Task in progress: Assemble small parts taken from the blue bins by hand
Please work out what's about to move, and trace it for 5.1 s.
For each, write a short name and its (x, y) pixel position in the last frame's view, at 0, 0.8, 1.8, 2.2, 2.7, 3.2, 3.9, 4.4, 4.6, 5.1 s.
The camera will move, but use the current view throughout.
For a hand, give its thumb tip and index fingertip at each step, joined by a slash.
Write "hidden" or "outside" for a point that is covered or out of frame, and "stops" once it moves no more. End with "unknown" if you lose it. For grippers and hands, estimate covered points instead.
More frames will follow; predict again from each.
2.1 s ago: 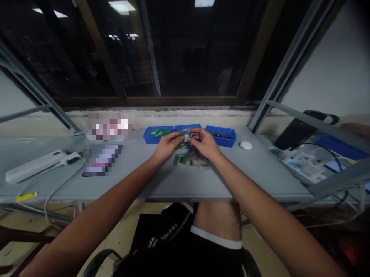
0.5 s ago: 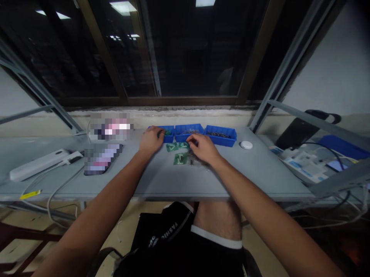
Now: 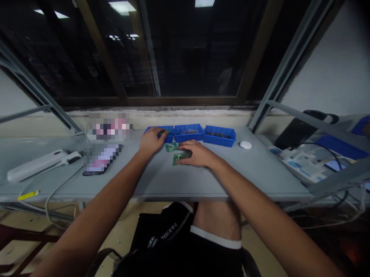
small plastic bag with green part: (180, 158) (181, 147) (188, 138) (181, 138) (186, 137) stops
left hand: (166, 132)/(166, 131) (166, 130)/(165, 128) (186, 140)/(185, 134) (182, 133)/(181, 134) (186, 140)/(180, 134) (187, 142)/(187, 138) (187, 141)/(185, 136) (186, 141)/(184, 136) (185, 140)/(184, 135) (189, 144)/(189, 138)
right hand: (178, 163)/(176, 150) (182, 147)/(182, 150) (190, 136)/(194, 132) (184, 142)/(184, 140) (189, 138)/(192, 134) (189, 134)/(190, 134) (187, 138)/(189, 134) (187, 141)/(188, 136) (188, 140)/(189, 135) (188, 135)/(191, 133)

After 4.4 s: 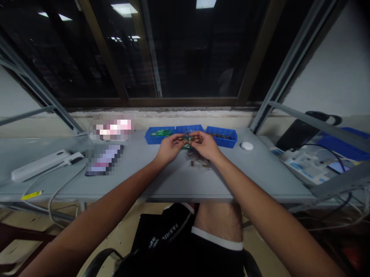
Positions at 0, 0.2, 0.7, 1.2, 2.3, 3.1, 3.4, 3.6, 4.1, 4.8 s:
small plastic bag with green part: (187, 139) (188, 138) (189, 139) (186, 137) (186, 137) (183, 134) (168, 135) hidden hidden hidden
small plastic bag with green part: (187, 147) (187, 147) (187, 147) (187, 147) (187, 147) (187, 147) (187, 147) (187, 147) (181, 146) (182, 136)
left hand: (188, 142)/(186, 137) (187, 141)/(185, 135) (191, 145)/(190, 138) (184, 139)/(181, 134) (187, 140)/(188, 139) (177, 138)/(182, 135) (171, 136)/(171, 132) (172, 137)/(172, 134) (174, 138)/(173, 131) (189, 140)/(185, 130)
right hand: (189, 142)/(189, 137) (189, 141)/(190, 136) (190, 136)/(193, 134) (188, 140)/(192, 135) (191, 138)/(191, 133) (197, 142)/(188, 143) (187, 152)/(182, 146) (184, 156)/(182, 149) (187, 146)/(183, 146) (189, 142)/(187, 138)

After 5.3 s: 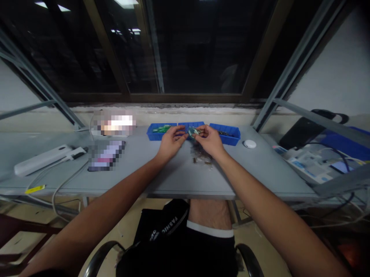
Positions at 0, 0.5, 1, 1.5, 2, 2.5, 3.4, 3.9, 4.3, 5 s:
left hand: (189, 136)/(186, 128) (189, 135)/(188, 134) (187, 137)/(188, 136) (191, 138)/(191, 138) (188, 137)/(186, 134) (190, 139)/(189, 136) (187, 137)/(187, 136) (192, 137)/(190, 133) (178, 130)/(183, 125) (175, 133)/(177, 126)
right hand: (192, 135)/(196, 131) (193, 132)/(195, 129) (197, 137)/(194, 135) (193, 136)/(191, 135) (193, 137)/(193, 133) (195, 137)/(190, 137) (196, 137)/(194, 136) (194, 135)/(191, 134) (191, 140)/(188, 139) (195, 152)/(191, 141)

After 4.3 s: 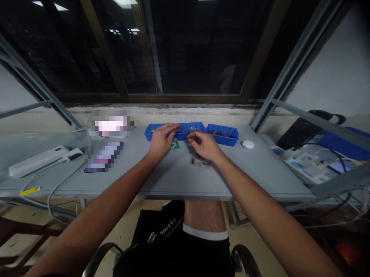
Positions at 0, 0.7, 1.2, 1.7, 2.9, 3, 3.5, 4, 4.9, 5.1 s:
clear bag with small metal parts: (197, 153) (198, 147) (192, 134) (192, 135) (190, 135) (190, 138) (187, 140) (190, 138) stops
left hand: (176, 130)/(181, 126) (173, 134)/(175, 126) (189, 141)/(193, 131) (190, 139)/(187, 132) (190, 139)/(191, 136) (192, 143)/(193, 137) (187, 136)/(191, 138) (190, 140)/(188, 136) (189, 141)/(189, 140) (192, 142)/(192, 139)
right hand: (189, 141)/(186, 139) (194, 152)/(189, 142) (195, 134)/(191, 136) (193, 134)/(196, 131) (194, 137)/(189, 135) (194, 138)/(188, 136) (191, 136)/(188, 129) (194, 137)/(194, 134) (199, 138)/(194, 137) (193, 139)/(190, 137)

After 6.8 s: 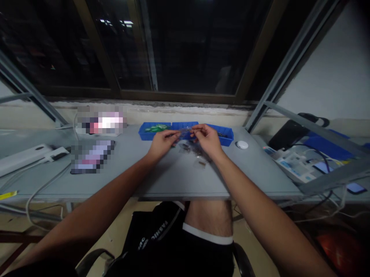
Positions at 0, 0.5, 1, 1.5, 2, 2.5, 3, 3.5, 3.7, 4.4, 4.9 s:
clear bag with small metal parts: (185, 148) (185, 148) (187, 145) (189, 135) (186, 136) (188, 139) (184, 141) (184, 139) (189, 137) stops
left hand: (181, 134)/(181, 133) (179, 133)/(180, 128) (173, 133)/(175, 128) (175, 135)/(174, 129) (186, 138)/(184, 131) (188, 140)/(188, 135) (181, 137)/(182, 132) (182, 135)/(182, 132) (188, 140)/(187, 137) (185, 137)/(186, 133) (186, 138)/(184, 133)
right hand: (194, 131)/(192, 129) (195, 133)/(192, 131) (189, 145)/(184, 144) (191, 133)/(193, 132) (186, 139)/(189, 134) (187, 143)/(184, 138) (179, 155)/(181, 143) (184, 143)/(185, 138) (188, 138)/(190, 133) stops

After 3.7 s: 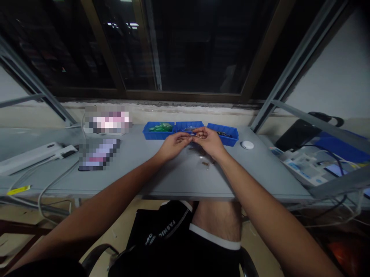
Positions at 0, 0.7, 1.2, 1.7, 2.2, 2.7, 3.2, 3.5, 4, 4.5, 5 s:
left hand: (192, 139)/(191, 137) (189, 137)/(189, 132) (190, 138)/(188, 132) (188, 138)/(188, 138) (191, 140)/(191, 136) (190, 138)/(187, 136) (190, 138)/(189, 137) (189, 136)/(188, 136) (186, 139)/(187, 137) (187, 143)/(189, 131) (184, 142)/(188, 129)
right hand: (191, 138)/(194, 132) (192, 136)/(193, 132) (192, 135)/(195, 130) (194, 137)/(194, 135) (193, 136)/(192, 134) (192, 139)/(192, 136) (195, 138)/(191, 138) (191, 137)/(194, 132) (196, 138)/(192, 137) (194, 139)/(191, 138) (199, 153)/(199, 143)

